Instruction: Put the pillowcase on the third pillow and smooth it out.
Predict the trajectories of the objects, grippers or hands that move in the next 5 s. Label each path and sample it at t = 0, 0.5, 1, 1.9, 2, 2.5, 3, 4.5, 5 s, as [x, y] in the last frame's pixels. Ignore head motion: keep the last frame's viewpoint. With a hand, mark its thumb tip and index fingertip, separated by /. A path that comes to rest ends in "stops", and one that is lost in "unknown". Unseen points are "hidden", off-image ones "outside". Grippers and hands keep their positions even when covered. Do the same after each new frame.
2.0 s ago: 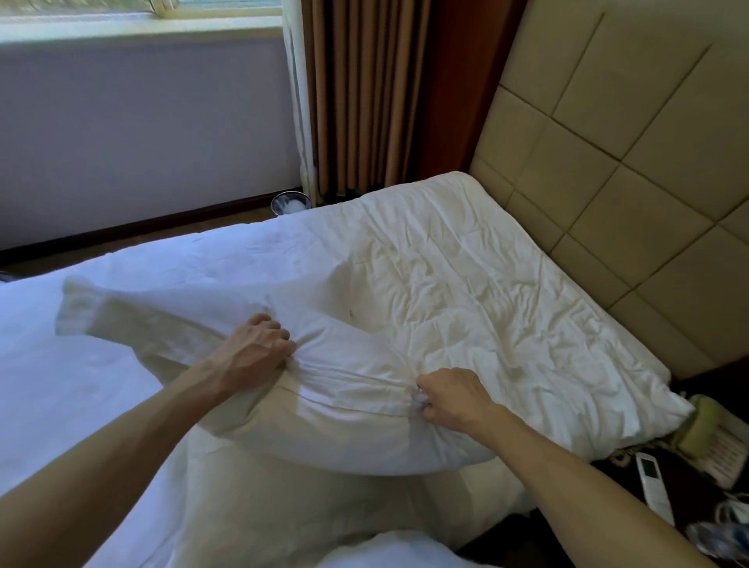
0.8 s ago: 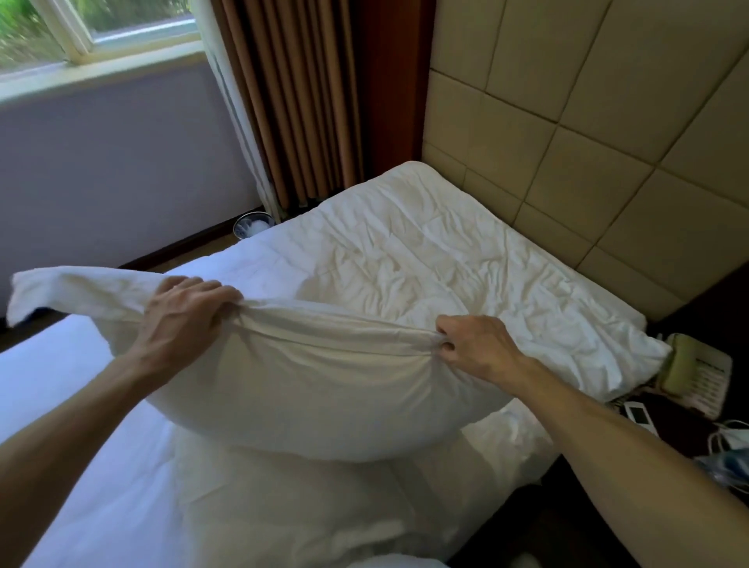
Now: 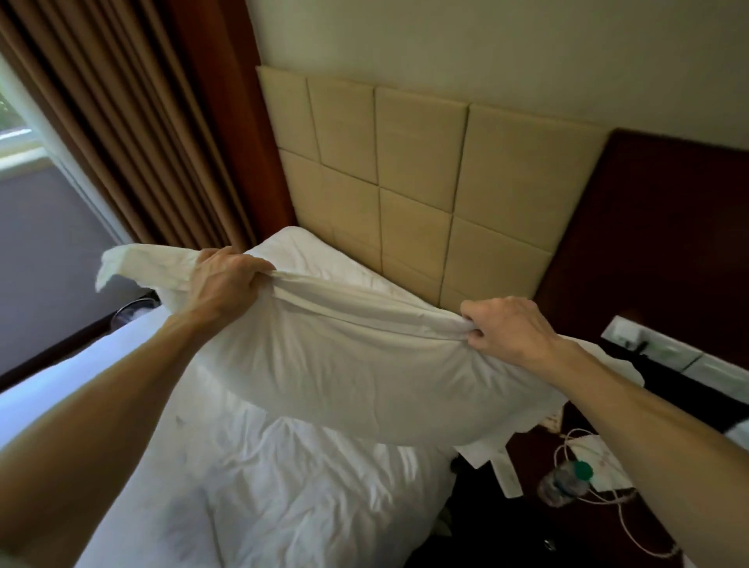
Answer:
white pillow in pillowcase: [357, 363] [423, 338] [434, 294] [448, 313] [447, 312] [449, 310] [441, 300] [456, 303] [456, 303]
left hand: [261, 278]/[271, 271] [349, 236]/[354, 232] [385, 207]/[387, 205] [408, 236]/[412, 235] [408, 235]/[412, 233] [435, 254]/[442, 238] [486, 279]/[488, 262] [492, 354]/[478, 328] [355, 453]/[335, 427]
right hand: [471, 330]/[477, 326] [531, 288]/[531, 283] [517, 248]/[519, 245] [538, 281]/[530, 272] [533, 274]/[527, 270] [523, 280]/[521, 269] [552, 293]/[561, 300] [607, 371]/[596, 362] [477, 427]/[459, 412]

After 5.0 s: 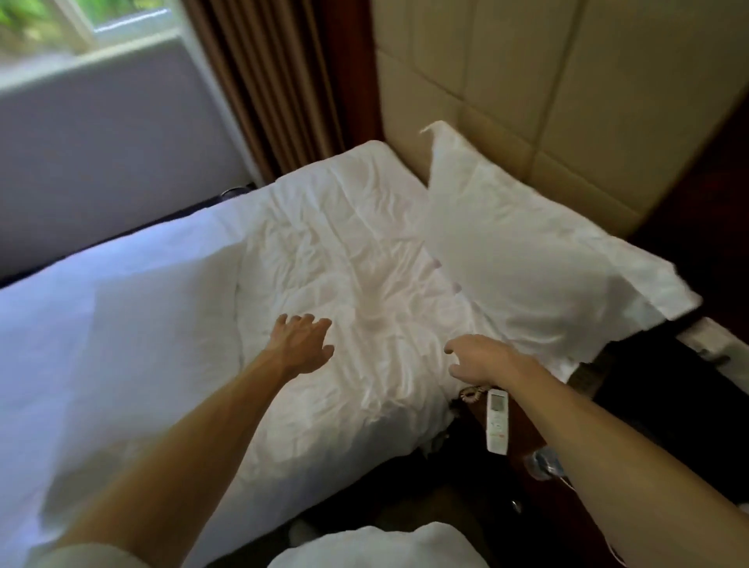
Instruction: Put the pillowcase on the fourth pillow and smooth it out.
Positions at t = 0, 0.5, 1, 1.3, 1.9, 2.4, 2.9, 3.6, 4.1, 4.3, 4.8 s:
white pillow in pillowcase: [158, 363] [158, 363] [158, 363] [158, 363] [158, 363] [158, 363] [161, 336] [120, 338] [38, 307] [64, 324] [95, 341]
left hand: [332, 347]/[326, 322] [160, 454]/[162, 440] [82, 543]/[90, 537] [78, 514]/[85, 515] [75, 417]/[65, 424] [59, 405]/[54, 420] [83, 386]/[89, 406] [32, 350]/[28, 360] outside outside [26, 372]/[7, 357]
right hand: [454, 366]/[447, 350] [296, 418]/[302, 404] [234, 465]/[243, 460] [241, 427]/[247, 427] [200, 379]/[208, 379] [146, 352]/[154, 354] [128, 339]/[133, 342] [105, 324]/[109, 323] [47, 319]/[43, 304] [65, 288]/[50, 277] [104, 315]/[89, 294]

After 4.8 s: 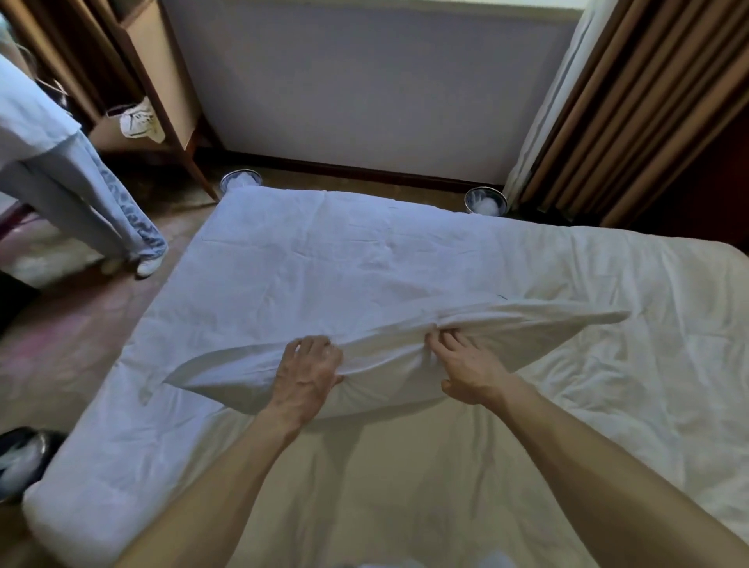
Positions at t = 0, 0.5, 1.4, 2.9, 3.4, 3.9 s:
white pillow in pillowcase: [386, 365] [385, 357] [396, 398] [420, 424] stops
left hand: [336, 387]/[331, 361] [321, 358]/[315, 334] [321, 401]/[314, 403] [351, 359]/[343, 367] [337, 368]/[332, 372] [334, 381]/[330, 363]
right hand: [444, 379]/[431, 333] [460, 340]/[446, 294] [505, 380]/[496, 368] [551, 402]/[548, 399] [548, 395]/[547, 395] [540, 388]/[539, 367]

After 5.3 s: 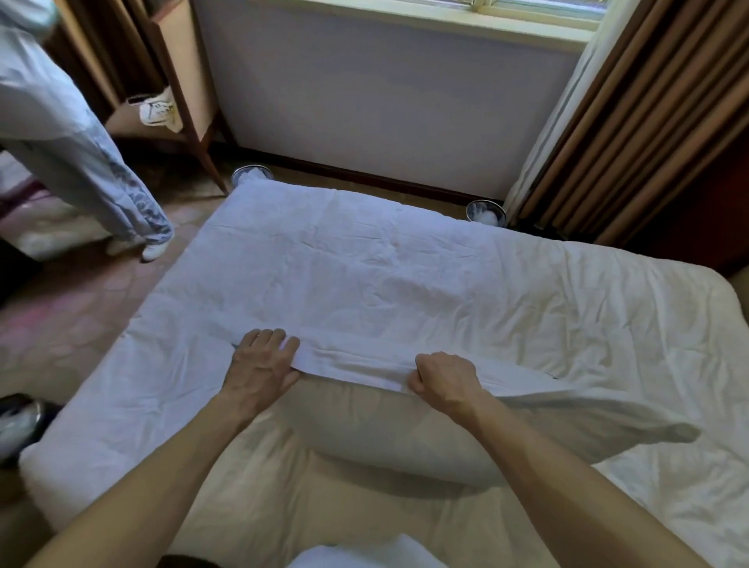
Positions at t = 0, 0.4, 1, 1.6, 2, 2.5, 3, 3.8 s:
white pillow in pillowcase: [415, 412] [401, 415] [395, 419] [416, 426] [430, 438] [417, 424] [413, 427] [379, 415]
left hand: [289, 372]/[283, 351] [290, 383]/[276, 345] [302, 368]/[296, 349] [442, 409]/[443, 373] [478, 441]/[500, 387] [460, 424]/[491, 373] [401, 406]/[438, 364] [297, 380]/[308, 369]
right hand: [420, 371]/[430, 376] [368, 370]/[361, 344] [365, 384]/[351, 353] [506, 419]/[522, 389] [610, 464]/[635, 455] [674, 510]/[683, 446] [507, 423]/[495, 381] [459, 425]/[447, 407]

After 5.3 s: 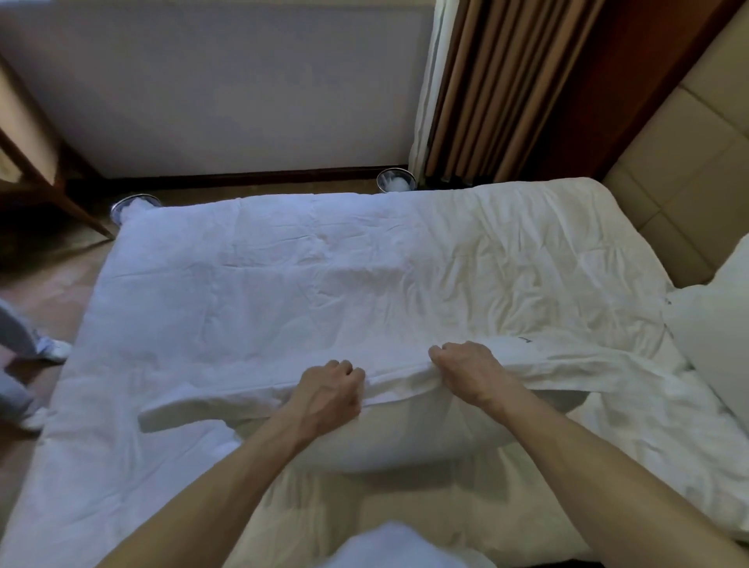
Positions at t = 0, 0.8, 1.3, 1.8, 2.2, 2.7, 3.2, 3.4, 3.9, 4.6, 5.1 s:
white pillow in pillowcase: [398, 410] [447, 429] [555, 412] [632, 366] [659, 300] [606, 258] [597, 247] [611, 235] [679, 197] [707, 164] [699, 163]
left hand: [347, 398]/[348, 391] [338, 432]/[355, 422] [455, 366]/[465, 358] [542, 297]/[551, 292] [573, 238]/[584, 231] [556, 221]/[562, 213] [538, 208]/[547, 207] [545, 190]/[555, 188] [589, 142]/[595, 135] [658, 93]/[662, 92] [678, 114]/[684, 114]
right hand: [461, 372]/[450, 365] [531, 401]/[518, 391] [634, 372]/[628, 363] [732, 327]/[728, 322] outside [718, 262]/[701, 256] [709, 239]/[697, 238] [713, 211]/[703, 211] outside outside outside

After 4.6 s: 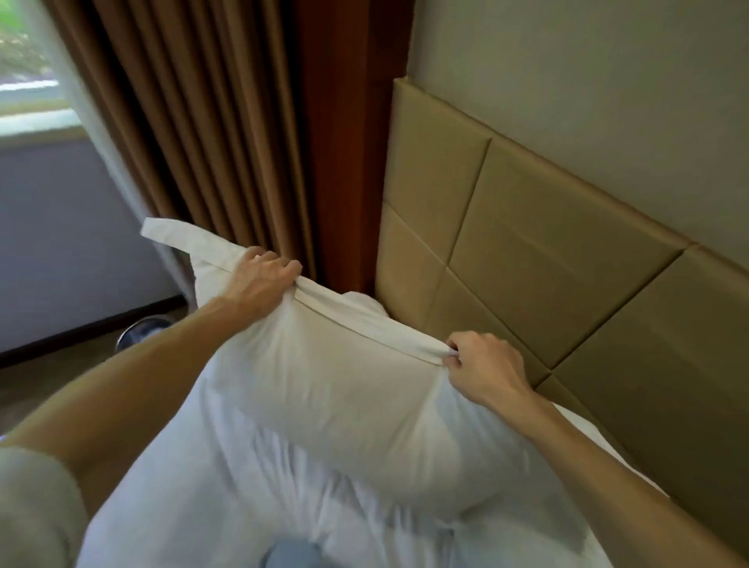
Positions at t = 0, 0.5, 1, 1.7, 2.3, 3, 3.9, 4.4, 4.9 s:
white pillow in pillowcase: [357, 398] [393, 338] [403, 337] [427, 353] [415, 338] [430, 343] [403, 340] [400, 342] [394, 326]
left hand: [283, 282]/[287, 280] [370, 256]/[378, 254] [383, 299]/[380, 293] [428, 347]/[395, 359] [431, 344]/[399, 347] [487, 381]/[515, 367] [391, 320]/[395, 320] [391, 273]/[403, 270] [384, 254]/[385, 255]
right hand: [451, 351]/[454, 359] [469, 341]/[467, 347] [481, 342]/[482, 341] [513, 416]/[531, 396] [503, 396]/[545, 400] [511, 409]/[541, 396] [473, 341]/[466, 341] [486, 368]/[477, 363] [484, 352]/[483, 355]

